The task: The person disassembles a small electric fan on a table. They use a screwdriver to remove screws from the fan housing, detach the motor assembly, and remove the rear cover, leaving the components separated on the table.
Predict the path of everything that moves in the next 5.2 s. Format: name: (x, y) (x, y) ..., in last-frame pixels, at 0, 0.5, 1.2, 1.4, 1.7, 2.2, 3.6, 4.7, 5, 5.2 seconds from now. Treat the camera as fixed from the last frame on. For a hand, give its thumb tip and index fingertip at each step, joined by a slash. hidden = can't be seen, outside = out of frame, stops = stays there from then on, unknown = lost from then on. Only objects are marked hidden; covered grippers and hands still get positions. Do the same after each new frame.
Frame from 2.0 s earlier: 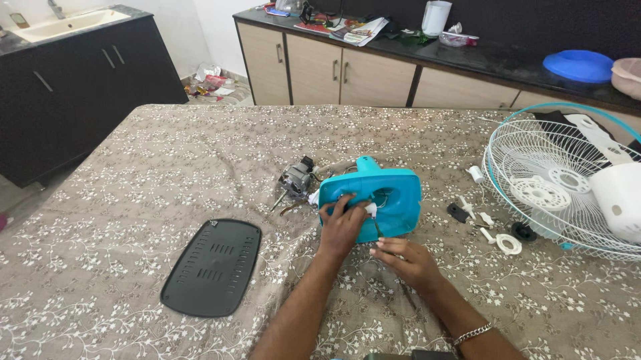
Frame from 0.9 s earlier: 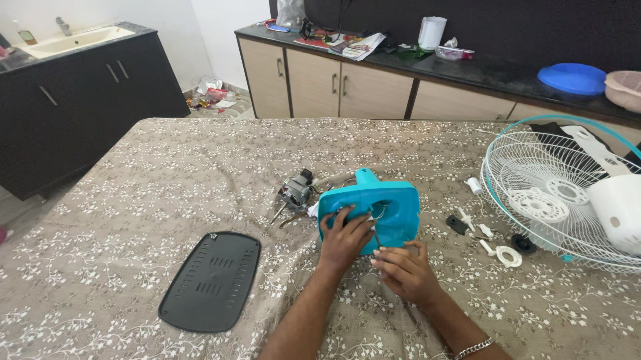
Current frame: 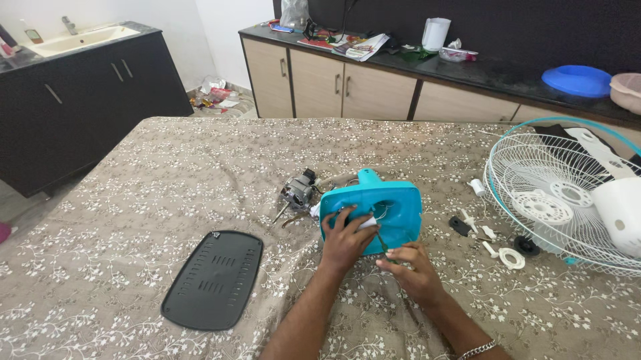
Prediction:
green-handled screwdriver: (385, 247) (385, 247) (385, 250) (384, 246) (384, 248) (401, 243) (405, 242) (411, 243) stops
white cylindrical capacitor with wires: (368, 223) (366, 221) (366, 221) (365, 222) (366, 223) (367, 224) (380, 241) (386, 251) stops
small metal screw: hidden hidden hidden hidden hidden hidden hidden (357, 236) (271, 244) (264, 243)
left hand: (376, 234)/(376, 229) (375, 233)/(373, 228) (374, 232)/(372, 229) (375, 232)/(372, 229) (373, 234)/(371, 230) (375, 235)/(373, 231) (386, 250)/(386, 238) (362, 242)/(356, 240) (275, 245)/(268, 247) (256, 255)/(248, 252)
right hand: (386, 267)/(381, 262) (388, 269)/(382, 264) (384, 269)/(381, 263) (389, 265)/(386, 258) (386, 266)/(384, 259) (402, 247)/(400, 242) (397, 244)/(395, 237) (397, 243)/(398, 241) stops

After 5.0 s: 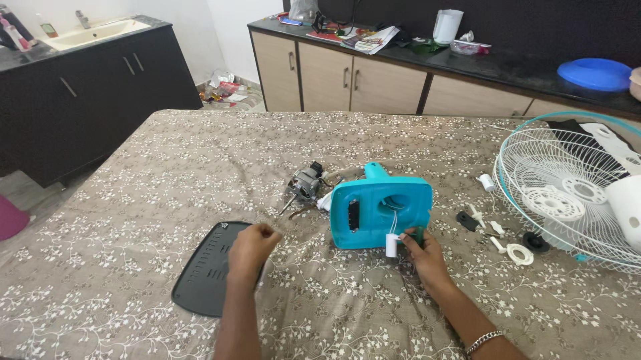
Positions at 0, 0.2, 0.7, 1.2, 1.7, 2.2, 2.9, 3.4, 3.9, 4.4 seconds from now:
green-handled screwdriver: (418, 236) (418, 237) (427, 236) (424, 237) (400, 226) (372, 233) (367, 230) (366, 230) (370, 227) (363, 225)
white cylindrical capacitor with wires: (392, 245) (392, 247) (404, 242) (404, 248) (404, 248) (404, 248) (404, 248) (404, 248) (404, 248) hidden
small metal screw: (277, 235) (271, 234) (254, 231) (263, 243) stops
left hand: (282, 236)/(275, 238) (263, 246)/(255, 243) (256, 231)/(248, 233) (337, 212)/(312, 182) (361, 208)/(356, 197) (357, 209)/(353, 199) (361, 209)/(355, 201) (360, 210)/(354, 202) (363, 213)/(360, 203) (356, 213)/(360, 204)
right hand: (405, 237)/(405, 236) (403, 238)/(405, 236) (410, 231)/(414, 233) (414, 232)/(411, 227) (404, 230)/(405, 228) (372, 221)/(361, 229) (368, 221)/(361, 226) (368, 221)/(361, 226) (370, 215)/(365, 220) (375, 206)/(363, 218)

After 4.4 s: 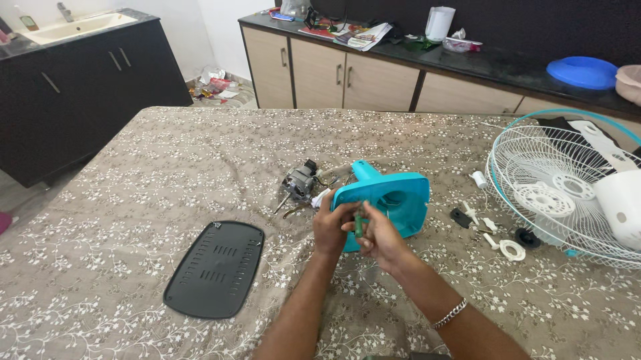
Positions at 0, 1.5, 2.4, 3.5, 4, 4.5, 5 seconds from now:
left hand: (352, 211)/(356, 203) (354, 213)/(354, 201) (338, 203)/(336, 199) (349, 209)/(349, 197) stops
right hand: (371, 204)/(359, 216) (353, 248)/(344, 241) (359, 234)/(352, 230) (357, 238)/(352, 230) (356, 241)/(350, 237) (356, 241)/(353, 234) (359, 237)/(353, 230)

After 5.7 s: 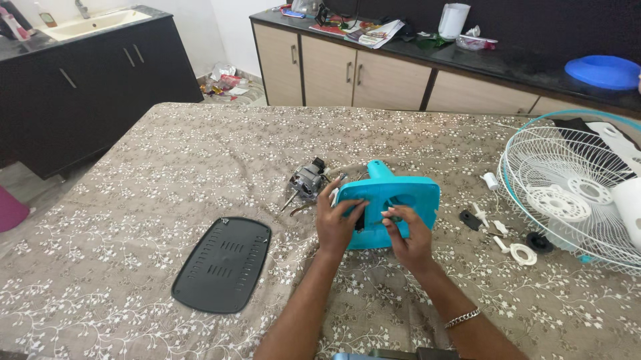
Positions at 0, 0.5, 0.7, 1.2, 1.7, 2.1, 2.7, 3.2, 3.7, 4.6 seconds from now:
teal plastic fan base: (388, 211) (384, 210) (384, 211) (387, 213) (387, 213) (387, 213) (387, 213) (386, 212) (390, 208) (376, 183)
green-handled screwdriver: (389, 212) (384, 221) (382, 223) (373, 238) (369, 240) (367, 244) (390, 226) (391, 230) (396, 208) (401, 229)
white cylindrical capacitor with wires: hidden hidden hidden (431, 261) (431, 261) (431, 261) (431, 261) (431, 261) (431, 261) (430, 233)
small metal screw: (366, 202) (364, 203) (363, 204) (334, 190) (268, 236) stops
left hand: (365, 204)/(357, 201) (363, 206)/(355, 198) (363, 207)/(354, 201) (332, 192)/(327, 189) (267, 237)/(263, 233) (269, 239)/(263, 234) (275, 201)/(269, 194) (355, 218)/(346, 206) (351, 205)/(353, 207) (341, 205)/(340, 198)
right hand: (386, 221)/(392, 209) (381, 227)/(382, 213) (378, 229)/(380, 214) (364, 242)/(363, 226) (358, 244)/(358, 228) (356, 248)/(355, 232) (380, 225)/(384, 212) (379, 233)/(386, 225) (401, 219)/(393, 211) (389, 229)/(390, 220)

